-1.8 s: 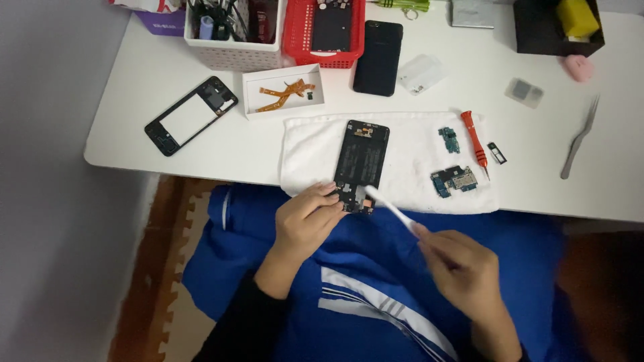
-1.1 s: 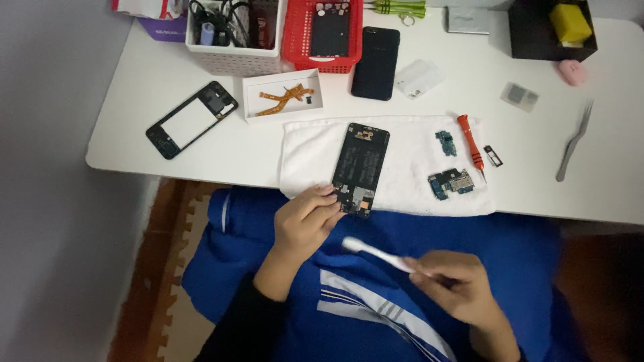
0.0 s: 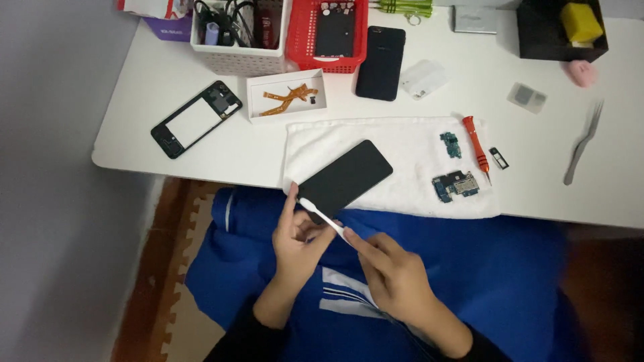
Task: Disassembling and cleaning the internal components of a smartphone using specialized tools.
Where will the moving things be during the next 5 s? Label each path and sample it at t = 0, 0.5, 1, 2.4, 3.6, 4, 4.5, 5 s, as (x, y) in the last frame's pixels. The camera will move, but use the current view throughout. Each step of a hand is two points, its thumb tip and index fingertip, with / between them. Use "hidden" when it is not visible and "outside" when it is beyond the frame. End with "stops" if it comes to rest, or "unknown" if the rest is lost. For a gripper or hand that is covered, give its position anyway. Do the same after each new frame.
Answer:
white toothbrush: (338, 229) (397, 188) (405, 186) (387, 220) (395, 211) stops
black phone screen assembly: (344, 182) (342, 182) (342, 184) (342, 184) (345, 156) (352, 153) (315, 134) (297, 168)
left hand: (334, 225)/(295, 183) (331, 220)/(294, 183) (333, 226)/(295, 189) (334, 225)/(295, 191) (319, 186)/(292, 153) (337, 183)/(330, 146) (271, 119)/(281, 129) (289, 200)/(268, 176)
right hand: (364, 257)/(350, 232) (410, 227)/(403, 192) (419, 222)/(413, 192) (405, 246)/(396, 223) (404, 241)/(404, 214) stops

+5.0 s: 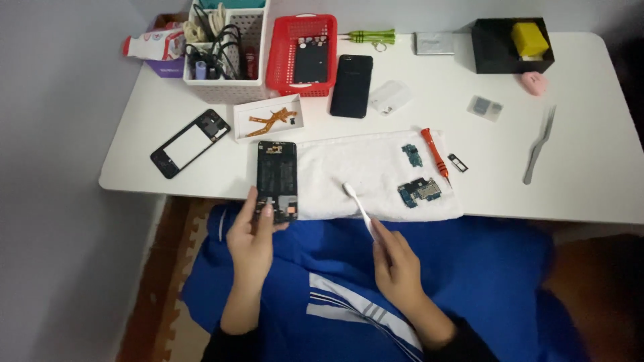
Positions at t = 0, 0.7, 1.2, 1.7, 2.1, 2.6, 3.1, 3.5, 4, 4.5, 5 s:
white toothbrush: (366, 218) (426, 235) (464, 217) (469, 212) (461, 207) (450, 201) (450, 202) (415, 156) (442, 135) (429, 113) (434, 108)
black phone screen assembly: (277, 181) (289, 175) (291, 164) (302, 155) (303, 163) stops
white box with orange flex cables: (268, 118) (268, 118) (268, 118) (262, 122) (262, 118) (201, 142) stops
black phone mid-frame: (190, 144) (190, 144) (190, 144) (190, 144) (190, 144) (136, 167) stops
left hand: (268, 209)/(251, 189) (337, 207)/(315, 168) (363, 181)/(338, 136) (368, 180)/(342, 135) (274, 139)/(279, 115) (216, 161)/(209, 162) (301, 179)/(280, 149) (303, 169)/(271, 142) (307, 170)/(270, 139) (305, 145)/(269, 123) (313, 145)/(267, 116)
right hand: (376, 244)/(374, 220) (418, 251)/(419, 237) (450, 235)/(453, 224) (460, 229)/(456, 223) (445, 224)/(457, 208) (437, 220)/(453, 199) (437, 223)/(455, 203) (423, 184)/(425, 164) (440, 163)/(449, 171) (433, 141)/(446, 139) (436, 136)/(446, 136)

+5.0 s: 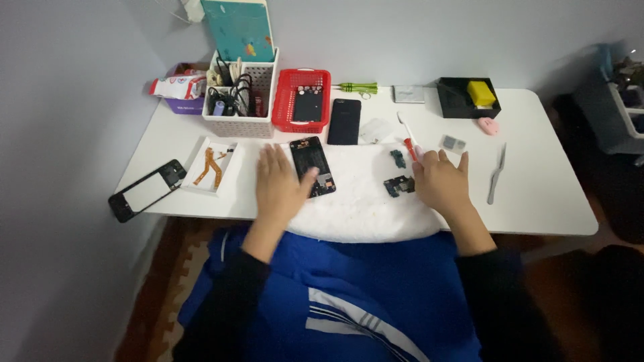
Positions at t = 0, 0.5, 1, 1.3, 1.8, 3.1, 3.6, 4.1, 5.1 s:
white toothbrush: (414, 143) (414, 144) (449, 145) (451, 166) (407, 171) (395, 179) (398, 180) (383, 182) (386, 187)
black phone screen assembly: (312, 167) (301, 173) (293, 177) stops
phone motherboard with metal shields: (399, 186) (399, 186) (399, 186) (417, 171) (369, 132) (345, 133) (344, 134) (342, 131) (341, 129)
left hand: (316, 171)/(277, 147) (310, 194)/(287, 168) (387, 201)/(383, 173) (388, 196)/(396, 170) (352, 161)/(351, 162) (352, 178)/(351, 176) (351, 179)/(350, 177) (353, 181)/(339, 167) (353, 178)/(340, 164)
right hand: (417, 165)/(425, 166) (418, 168)/(423, 169) (439, 164)/(440, 162) (438, 180)/(441, 165) (406, 180)/(410, 161) (402, 191)/(406, 184) (406, 190)/(409, 185) (390, 191)/(391, 185) (395, 196)/(399, 192)

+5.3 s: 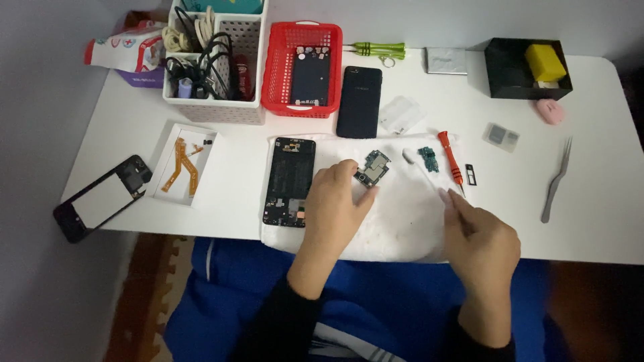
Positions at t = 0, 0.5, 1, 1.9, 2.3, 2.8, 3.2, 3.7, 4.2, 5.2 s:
white toothbrush: (438, 189) (439, 183) (400, 191) (409, 194) (409, 190) (404, 186) (403, 185) (402, 190) (416, 189) (403, 189)
left hand: (374, 189)/(355, 167) (356, 168)/(355, 173) (375, 189)/(360, 171) stops
right hand: (447, 205)/(453, 199) (450, 199)/(451, 188) (415, 210)/(414, 196) (422, 210)/(424, 200) (423, 205)/(424, 194) (417, 203)/(419, 191) (415, 205)/(415, 191) (413, 205)/(416, 196) (429, 206)/(431, 195) (417, 208)/(416, 196)

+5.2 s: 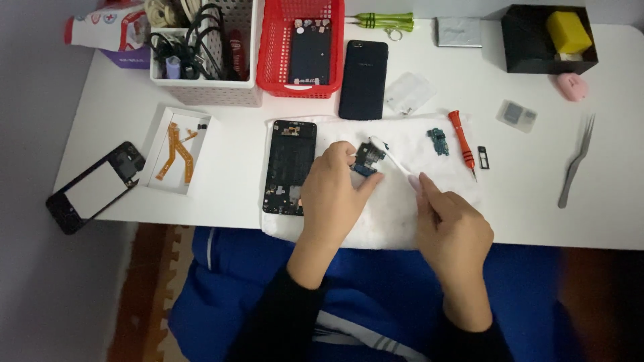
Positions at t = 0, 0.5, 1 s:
white toothbrush: (409, 175) (416, 182) (396, 194)
right hand: (423, 195)/(423, 182) (432, 197)/(434, 186) (413, 207)/(407, 197)

